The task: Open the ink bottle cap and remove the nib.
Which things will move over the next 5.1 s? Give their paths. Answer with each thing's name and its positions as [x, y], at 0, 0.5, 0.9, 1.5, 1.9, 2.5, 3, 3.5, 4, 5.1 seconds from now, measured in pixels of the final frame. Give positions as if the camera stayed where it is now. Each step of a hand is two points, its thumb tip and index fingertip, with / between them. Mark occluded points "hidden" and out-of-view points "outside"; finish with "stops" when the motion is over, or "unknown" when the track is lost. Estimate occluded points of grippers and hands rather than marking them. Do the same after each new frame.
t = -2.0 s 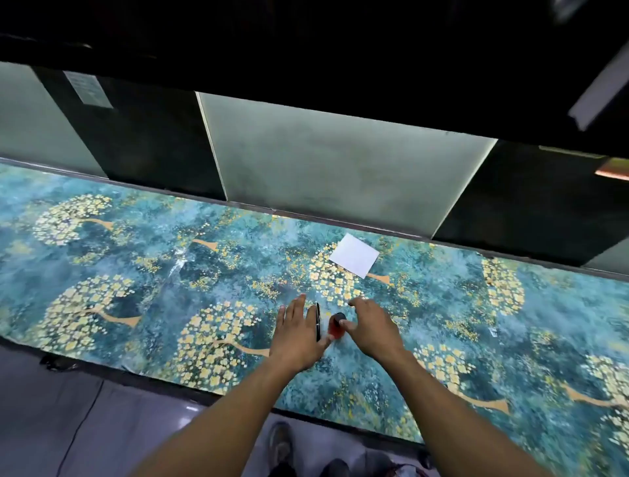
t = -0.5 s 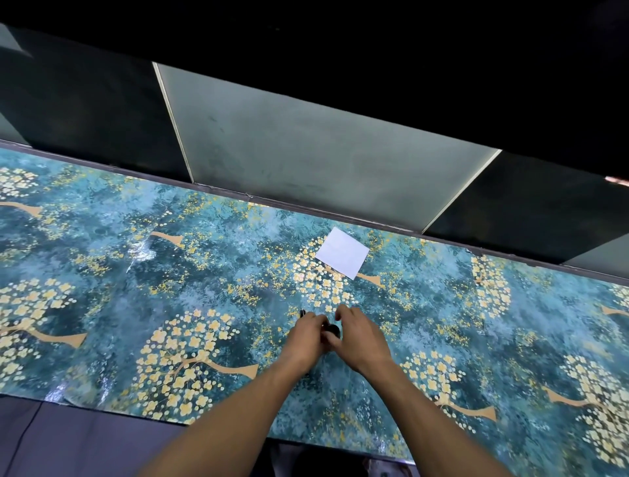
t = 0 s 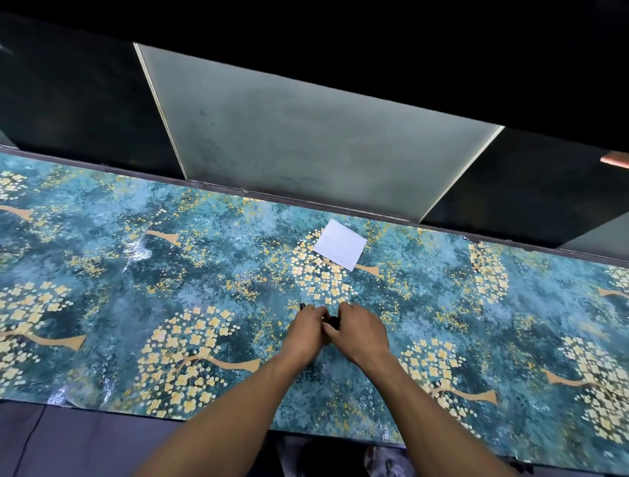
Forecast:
black round ink bottle cap: [333, 321] [333, 321] [330, 319] [332, 318] [349, 322] [344, 339] stops
black pen barrel: [308, 347] [308, 347] [308, 347] [308, 347] [308, 347] [308, 347] [306, 340] [295, 331] [285, 329] [263, 358]
black pen cap with clip: [303, 307] [303, 307] [303, 307] [303, 307] [303, 307] [303, 307] [307, 314] [298, 290] [291, 287] [285, 319]
left hand: [328, 331]/[328, 322] [329, 333]/[328, 323] [332, 337]/[331, 321] [331, 336]/[328, 322] [331, 335]/[326, 319] [310, 343]/[298, 330] [310, 343]/[297, 346] [298, 324]/[291, 327] [294, 316]/[286, 323] [271, 344]/[263, 352]
right hand: [325, 320]/[342, 314] [325, 320]/[340, 314] [334, 325]/[330, 314] [333, 326]/[331, 317] [352, 327]/[349, 320] [369, 331]/[357, 316] [337, 298]/[338, 297] [297, 288]/[303, 294] [292, 286]/[294, 292] [276, 305]/[279, 314]

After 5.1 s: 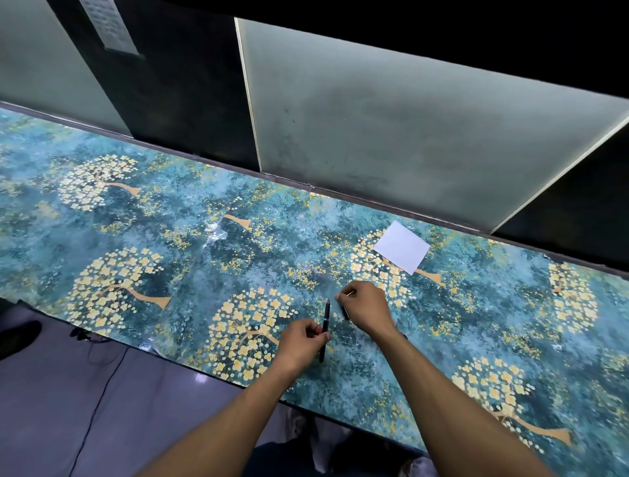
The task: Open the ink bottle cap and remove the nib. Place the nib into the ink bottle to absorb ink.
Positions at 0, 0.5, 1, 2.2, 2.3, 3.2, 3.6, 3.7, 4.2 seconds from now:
black pen barrel: [323, 342] [335, 342] [332, 345] [318, 341] [321, 333] [351, 315] [342, 320] [339, 322] [331, 337]
dark pen grip section: [327, 310] [338, 311] [336, 312] [336, 324] hidden hidden hidden hidden [342, 320]
left hand: [330, 332]/[321, 339] [339, 329]/[336, 335] [337, 333]/[334, 337] [320, 332]/[316, 337] [318, 325]/[316, 332] [335, 315]/[339, 319] [330, 303]/[329, 307] [323, 301]/[322, 303] [310, 304]/[309, 304]
right hand: [338, 295]/[340, 305] [337, 305]/[339, 306] [336, 308]/[336, 302] [338, 310]/[338, 305] [328, 315]/[328, 310] [348, 318]/[349, 315] [344, 327]/[350, 326] [345, 331]/[351, 330] [344, 342]/[348, 338]

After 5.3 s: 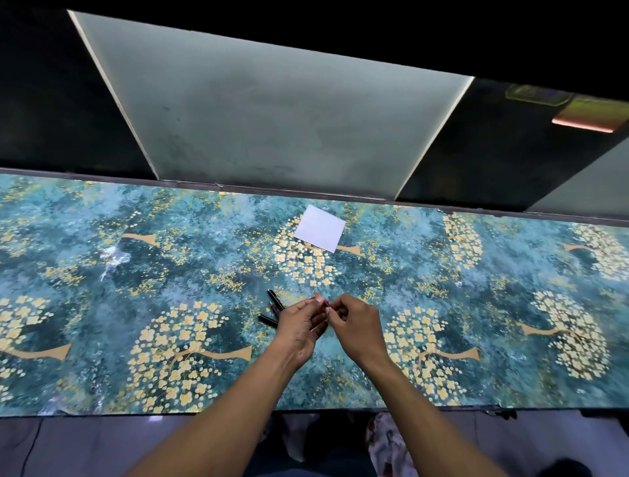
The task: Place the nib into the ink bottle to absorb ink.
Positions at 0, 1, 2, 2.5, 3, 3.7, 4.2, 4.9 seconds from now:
right hand: [328, 309]/[331, 314] [333, 300]/[335, 304] [329, 299]/[336, 300] [333, 300]/[335, 301] [330, 298]/[334, 299] stops

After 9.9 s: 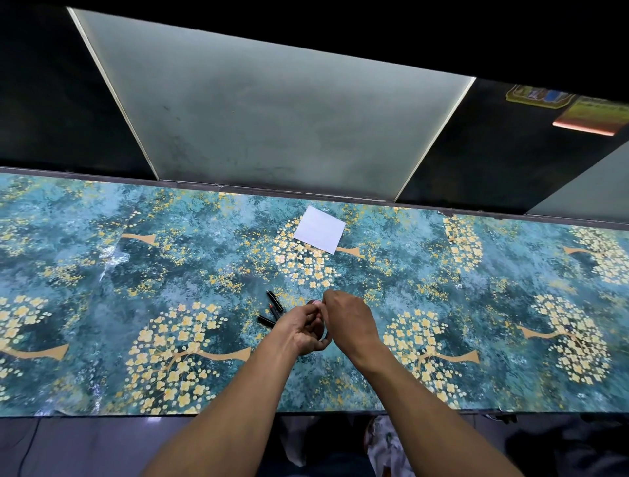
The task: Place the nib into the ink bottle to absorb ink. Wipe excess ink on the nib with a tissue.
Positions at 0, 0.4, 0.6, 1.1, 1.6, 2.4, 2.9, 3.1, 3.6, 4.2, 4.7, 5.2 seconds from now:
nib with red ink converter: [321, 305] [321, 306] [322, 307] [317, 311] [315, 315] [302, 285] [292, 283] [293, 266] [321, 279] [314, 275] hidden hidden
white tissue: [319, 230] [319, 230] [319, 230] [319, 230] [319, 230] [320, 227] [308, 228] [309, 234] [320, 255] [316, 253] [315, 254] [311, 265]
left hand: [324, 306]/[322, 313] [324, 305]/[322, 313] [327, 306]/[326, 314] [325, 318]/[329, 322] [314, 320]/[313, 327] [299, 293]/[300, 298] [288, 290]/[291, 295] [293, 273]/[296, 277] [324, 281]/[327, 282] [312, 286]/[313, 284] [308, 287]/[311, 290] [308, 294]/[305, 298]
right hand: [320, 300]/[328, 303] [318, 301]/[328, 305] [322, 304]/[330, 307] [319, 314]/[328, 322] [337, 301]/[337, 313] [325, 247]/[339, 239] [330, 248]/[323, 238] [324, 264]/[318, 246] [328, 260]/[323, 270] [322, 261]/[315, 263] [317, 265]/[311, 262] [306, 286]/[306, 279]

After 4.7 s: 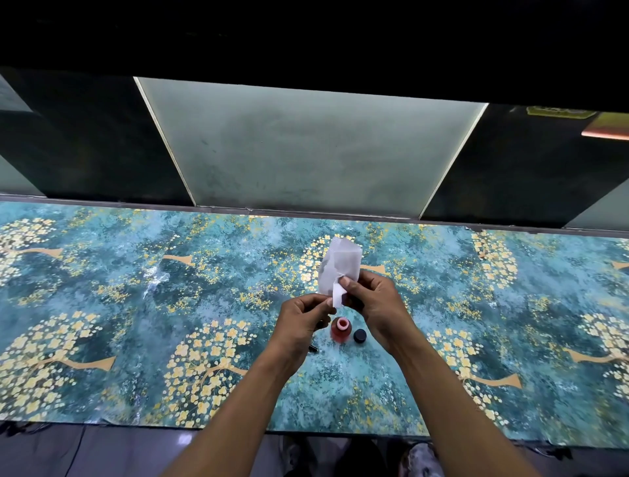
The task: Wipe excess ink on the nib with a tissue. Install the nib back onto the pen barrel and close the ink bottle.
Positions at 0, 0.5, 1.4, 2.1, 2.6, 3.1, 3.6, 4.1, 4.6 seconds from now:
black pen barrel: [313, 349] [313, 349] [313, 349] [313, 349] [289, 343] [271, 339] [274, 331] [268, 332] [267, 341]
nib with red ink converter: hidden hidden [304, 289] [286, 306] [256, 323] [246, 319] [258, 315] [257, 318] [269, 326]
left hand: [334, 301]/[337, 305] [334, 309]/[331, 313] [301, 299]/[303, 300] [286, 313]/[288, 317] [260, 326]/[260, 329] [250, 320]/[249, 321] [261, 317]/[262, 318] [263, 323]/[265, 322] [272, 336]/[269, 330]
right hand: [342, 280]/[336, 277] [332, 301]/[332, 295] [365, 291]/[365, 287] [328, 289]/[328, 285] [293, 330]/[292, 327] [276, 345]/[278, 340] [281, 337]/[281, 334] [275, 336]/[274, 332] [275, 338]/[273, 335]

